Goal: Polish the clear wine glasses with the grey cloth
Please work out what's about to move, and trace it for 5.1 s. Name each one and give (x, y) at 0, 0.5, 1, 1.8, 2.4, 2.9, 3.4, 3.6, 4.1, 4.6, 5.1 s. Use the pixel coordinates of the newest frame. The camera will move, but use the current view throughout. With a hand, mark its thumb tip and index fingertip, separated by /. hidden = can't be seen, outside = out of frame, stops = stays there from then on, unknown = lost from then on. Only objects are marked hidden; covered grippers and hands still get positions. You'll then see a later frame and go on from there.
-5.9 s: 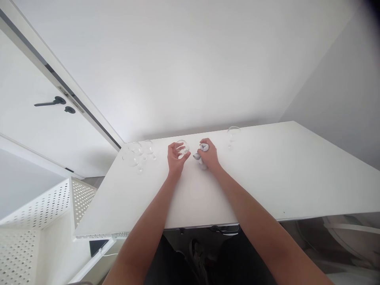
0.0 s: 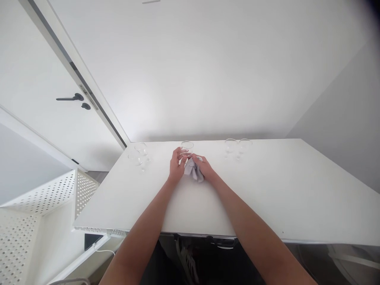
grey cloth: (194, 168) (199, 155) (195, 161) (190, 160) (193, 160) (192, 161) (195, 159) (190, 159) (192, 159) stops
clear wine glass: (187, 150) (189, 154) (192, 159) (186, 159) stops
left hand: (185, 156)/(182, 148) (188, 158)/(184, 151) (192, 164)/(191, 157) (170, 154)/(172, 159) stops
right hand: (194, 155)/(188, 159) (203, 150)/(201, 149) (196, 158)/(195, 146) (190, 163)/(189, 149) (194, 156)/(194, 146) (193, 157)/(194, 145) (196, 154)/(195, 146) (191, 162)/(189, 148) (194, 159)/(191, 149) stops

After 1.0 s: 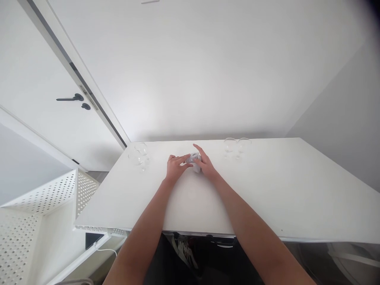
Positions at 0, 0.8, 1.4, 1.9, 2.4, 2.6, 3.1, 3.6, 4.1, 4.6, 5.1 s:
grey cloth: (195, 161) (190, 160) (193, 159) (192, 161) (195, 158) (190, 159) (192, 159) (193, 160) (194, 158) (202, 152) (196, 154)
clear wine glass: (192, 159) (186, 158) (188, 159) (187, 161) (190, 159) (185, 158) (186, 159) (188, 159) (188, 158) (186, 155) (188, 155)
left hand: (192, 163)/(191, 157) (171, 154)/(172, 159) stops
right hand: (196, 157)/(195, 145) (190, 163)/(189, 149) (194, 156)/(194, 145) (193, 157)/(194, 145) (196, 154)/(195, 146) (191, 161)/(189, 148) (194, 159)/(191, 148) (195, 155)/(193, 149) (194, 157)/(193, 150) (207, 151)/(207, 144) (212, 146)/(198, 145)

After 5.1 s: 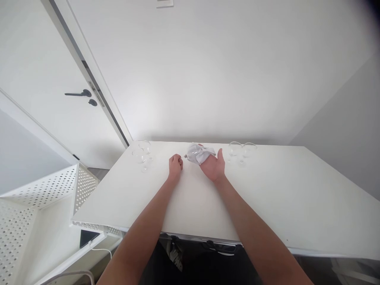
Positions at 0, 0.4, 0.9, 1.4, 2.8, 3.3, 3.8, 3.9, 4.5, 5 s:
grey cloth: (201, 154) (198, 160) (197, 163) (197, 167) (199, 159) (199, 156) (202, 154) (202, 154) (202, 158) (204, 154)
clear wine glass: (192, 155) (193, 157) (192, 156) (196, 162) (198, 151) (198, 150) (199, 152) stops
left hand: (181, 158)/(178, 162) (181, 157)/(178, 162) (177, 154)/(175, 161) (184, 157)/(179, 163) (188, 154)/(187, 159) (190, 155)/(189, 160) (194, 163)/(193, 165) (193, 163)/(192, 165) (190, 162)/(190, 164) (194, 161)/(192, 164)
right hand: (217, 148)/(202, 146) (204, 159)/(198, 151) (199, 155)/(205, 158) (206, 153)/(200, 154) (205, 162)/(202, 150) (202, 158)/(204, 151) (209, 154)/(208, 150) (207, 154)/(209, 150) (205, 153)/(206, 152) (218, 149)/(207, 149)

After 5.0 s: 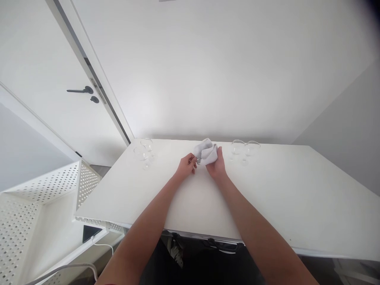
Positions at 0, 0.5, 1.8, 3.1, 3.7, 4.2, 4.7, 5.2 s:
grey cloth: (206, 152) (199, 159) (190, 169) (192, 169) (197, 165) (205, 154) stops
clear wine glass: (203, 152) (203, 151) (186, 153) (188, 152) (190, 153) (183, 150) (190, 153) (185, 153)
left hand: (197, 158)/(194, 162) (201, 164)/(202, 161) (180, 147)/(188, 146) (181, 148)/(187, 145) (186, 150)/(190, 146) (183, 149)/(182, 145) (199, 160)/(193, 148) (194, 153)/(191, 153)
right hand: (221, 147)/(209, 147) (200, 154)/(202, 150) (191, 161)/(189, 163) (192, 161)/(191, 161) (197, 156)/(194, 159) (210, 148)/(208, 148) (200, 155)/(201, 154) (209, 150)/(207, 151)

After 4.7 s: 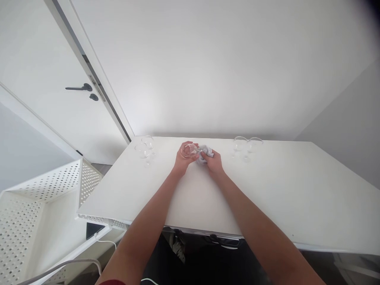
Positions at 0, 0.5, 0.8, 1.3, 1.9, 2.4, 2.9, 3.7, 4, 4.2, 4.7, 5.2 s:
grey cloth: (205, 153) (204, 153) (203, 154) (202, 153) (204, 154) (202, 156) (200, 160) (196, 165) (206, 171) (230, 176) (249, 178) (249, 177)
clear wine glass: (191, 150) (186, 150) (188, 152) (187, 153) (187, 153) (186, 151) (185, 149) (195, 148) (211, 152) (236, 156) (254, 158) (252, 157)
left hand: (200, 157)/(194, 145) (195, 150)/(191, 150) (198, 153)/(194, 153) (199, 154)/(196, 153) (198, 153)/(194, 153) (197, 152)/(192, 152) (195, 152)/(189, 148) (197, 156)/(196, 152) (193, 157)/(192, 152) (193, 157)/(192, 154) (193, 157)/(193, 157) (193, 157)/(193, 158)
right hand: (201, 152)/(202, 152) (210, 147)/(208, 148) (210, 146)/(205, 148) (199, 154)/(199, 151) (199, 154)/(202, 152) (198, 154)/(201, 152) (198, 159)/(197, 159) (198, 169)/(192, 163) (209, 175)/(204, 168) (231, 180)/(226, 172) (250, 180)/(247, 170) (250, 179)/(247, 170)

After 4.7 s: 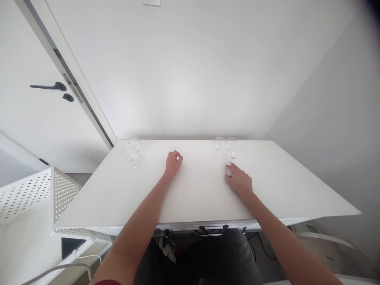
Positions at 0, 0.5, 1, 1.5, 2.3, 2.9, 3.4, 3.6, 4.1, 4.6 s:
grey cloth: (229, 173) (228, 171) (227, 173) (159, 180) (194, 162) (192, 155) (188, 152) (189, 151) (183, 159) (193, 147)
clear wine glass: (129, 155) (129, 155) (129, 155) (129, 155) (156, 153) (174, 151) (174, 151) (176, 151) (167, 149) (169, 148)
right hand: (229, 174)/(227, 166) (229, 173)/(227, 166) (227, 174)/(227, 173) (158, 178)/(152, 163) (186, 152)/(187, 154) (199, 143)/(190, 142) (194, 147)/(194, 148) (194, 147)/(196, 148) (198, 147)/(196, 155) (197, 146)/(196, 148)

